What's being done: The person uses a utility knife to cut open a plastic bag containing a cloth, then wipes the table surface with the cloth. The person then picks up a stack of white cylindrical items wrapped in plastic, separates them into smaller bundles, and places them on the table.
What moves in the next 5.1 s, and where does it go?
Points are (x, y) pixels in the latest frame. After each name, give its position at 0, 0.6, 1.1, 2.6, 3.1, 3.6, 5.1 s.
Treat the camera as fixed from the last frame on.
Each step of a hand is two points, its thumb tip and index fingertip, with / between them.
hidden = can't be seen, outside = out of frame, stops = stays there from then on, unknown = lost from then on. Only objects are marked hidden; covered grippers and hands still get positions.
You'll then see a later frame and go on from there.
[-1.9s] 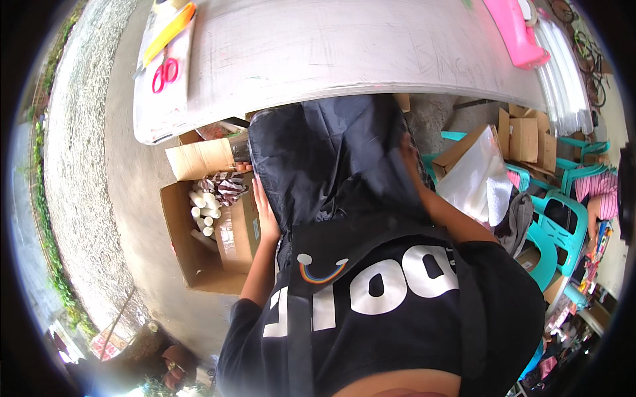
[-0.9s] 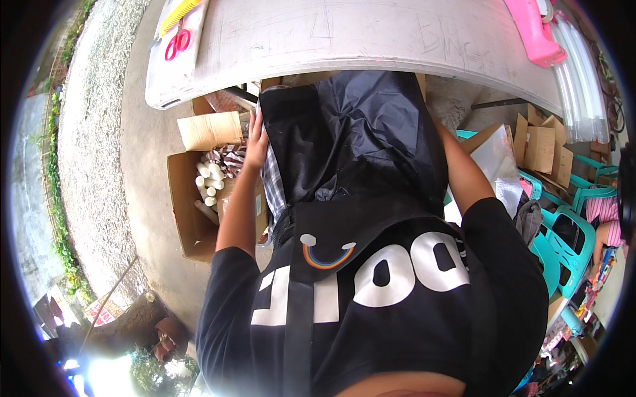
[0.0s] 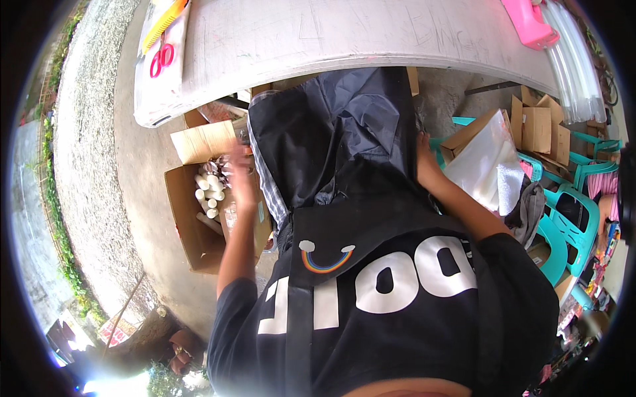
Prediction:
left hand: (260, 165)/(252, 149) (282, 214)/(275, 203) (269, 209)/(265, 198) unknown
right hand: (414, 153)/(418, 131) (426, 187)/(425, 172) (423, 156)/(422, 138) unknown

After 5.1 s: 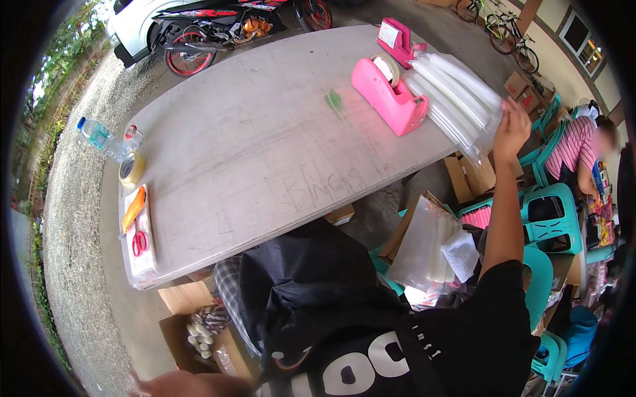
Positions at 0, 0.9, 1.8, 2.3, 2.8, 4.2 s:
plastic-wrapped pack of white candles: (460, 91) (261, 176) (246, 199) (243, 197) (243, 199) (255, 203)
left hand: outside/(139, 395) (239, 213)/(225, 185) (257, 243)/(254, 229) (255, 234)/(252, 221) (270, 234)/(270, 220) (212, 249)/(211, 250)
right hand: (506, 111)/(506, 100) (309, 140)/(303, 142) (301, 184)/(307, 145) (296, 186)/(302, 153) (304, 190)/(313, 156) (326, 206)/(320, 198)

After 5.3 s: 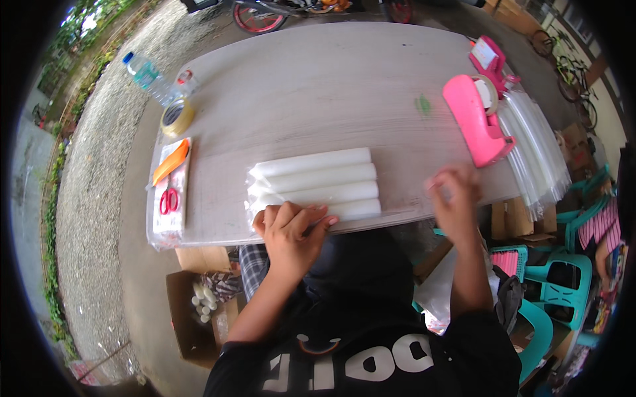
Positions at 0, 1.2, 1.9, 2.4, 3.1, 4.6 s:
left hand: (329, 221)/(320, 211) (330, 212)/(318, 206) (333, 213)/(322, 206) (334, 211)/(325, 207) (336, 212)/(325, 208) (278, 232)/(264, 214)
right hand: (433, 184)/(443, 179) (501, 154)/(509, 142) (416, 200)/(413, 195) (360, 209)/(359, 207) (365, 209)/(371, 200) (504, 120)/(502, 113)

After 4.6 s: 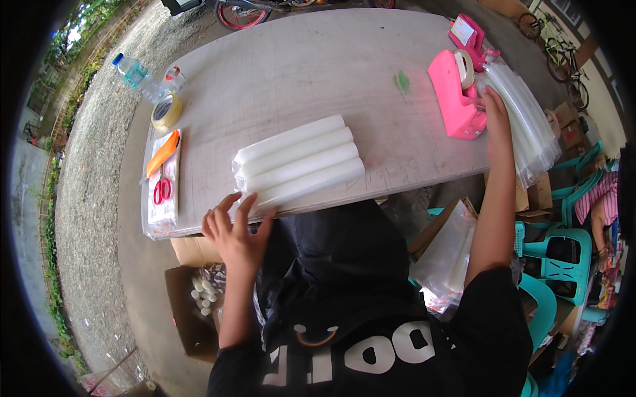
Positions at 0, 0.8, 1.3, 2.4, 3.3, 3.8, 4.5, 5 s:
plastic-wrapped pack of white candles: (300, 162) (302, 162) (294, 164) (298, 163) (293, 169) (371, 269) (350, 254) (348, 264)
left hand: (268, 212)/(252, 194) (256, 210)/(251, 208) (257, 209)/(253, 210) (273, 200)/(263, 201) (335, 208)/(337, 169) (344, 275)/(356, 249) (332, 252)/(315, 233) (339, 270)/(311, 233)
right hand: (484, 91)/(483, 86) (492, 128)/(495, 120) (308, 208)/(297, 205) (302, 207)/(291, 192) (384, 228)/(391, 205) (375, 244)/(391, 189) (359, 252)/(380, 227) (370, 260)/(377, 254)

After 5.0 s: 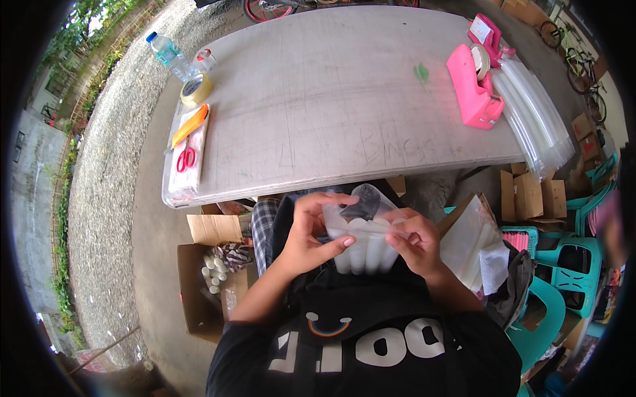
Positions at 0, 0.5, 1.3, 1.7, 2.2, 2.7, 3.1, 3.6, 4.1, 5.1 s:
plastic-wrapped pack of white candles: (364, 236) (370, 242) (378, 247) (380, 260) (375, 260) (371, 255) (378, 262) (375, 265) (373, 192) (372, 186)
left hand: (354, 241)/(330, 200) (358, 241)/(355, 230) (361, 254)/(364, 246) (356, 260)/(366, 238) (355, 251)/(364, 248) (367, 252)/(372, 237) (364, 261)/(376, 257) (366, 281)/(376, 269) (362, 220)/(359, 209) (364, 206)/(362, 199)
right hand: (386, 235)/(393, 229) (391, 241)/(397, 234) (399, 243)/(399, 214) (393, 259)/(389, 221) (397, 261)/(388, 251) (396, 253)/(391, 243) (399, 267)/(391, 251) (398, 274)/(398, 255) (500, 93)/(504, 86) (496, 111)/(500, 107)

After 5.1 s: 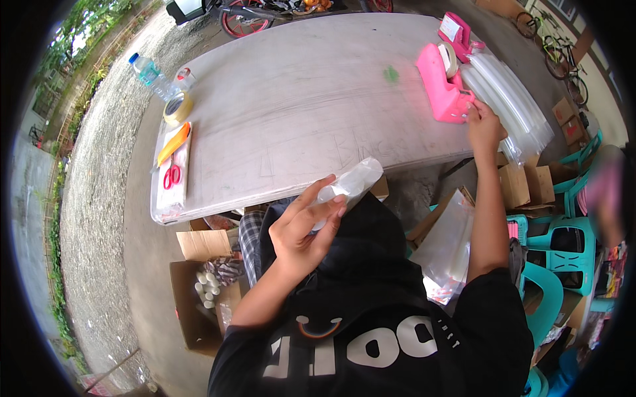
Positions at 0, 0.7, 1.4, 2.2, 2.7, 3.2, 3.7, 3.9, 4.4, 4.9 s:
plastic-wrapped pack of white candles: (346, 188) (352, 203) (354, 197) (341, 198) (345, 193) (355, 198) (355, 201) (355, 202) (349, 216) (251, 160)
left hand: (340, 207)/(338, 201) (352, 224)/(352, 217) (347, 220)/(334, 217) (327, 226)/(312, 213) (334, 218)/(316, 210) (342, 223)/(326, 215) (345, 236)/(347, 204) (340, 230)/(340, 192) (341, 237)/(331, 205) (218, 175)/(202, 159)
right hand: (469, 104)/(473, 100) (370, 197)/(363, 179) (361, 209)/(375, 161) (460, 70)/(463, 69) (465, 109)/(470, 101) (422, 179)/(412, 167) (353, 222)/(361, 177) (356, 229)/(380, 165) (343, 228)/(381, 182) (448, 262)/(467, 244)

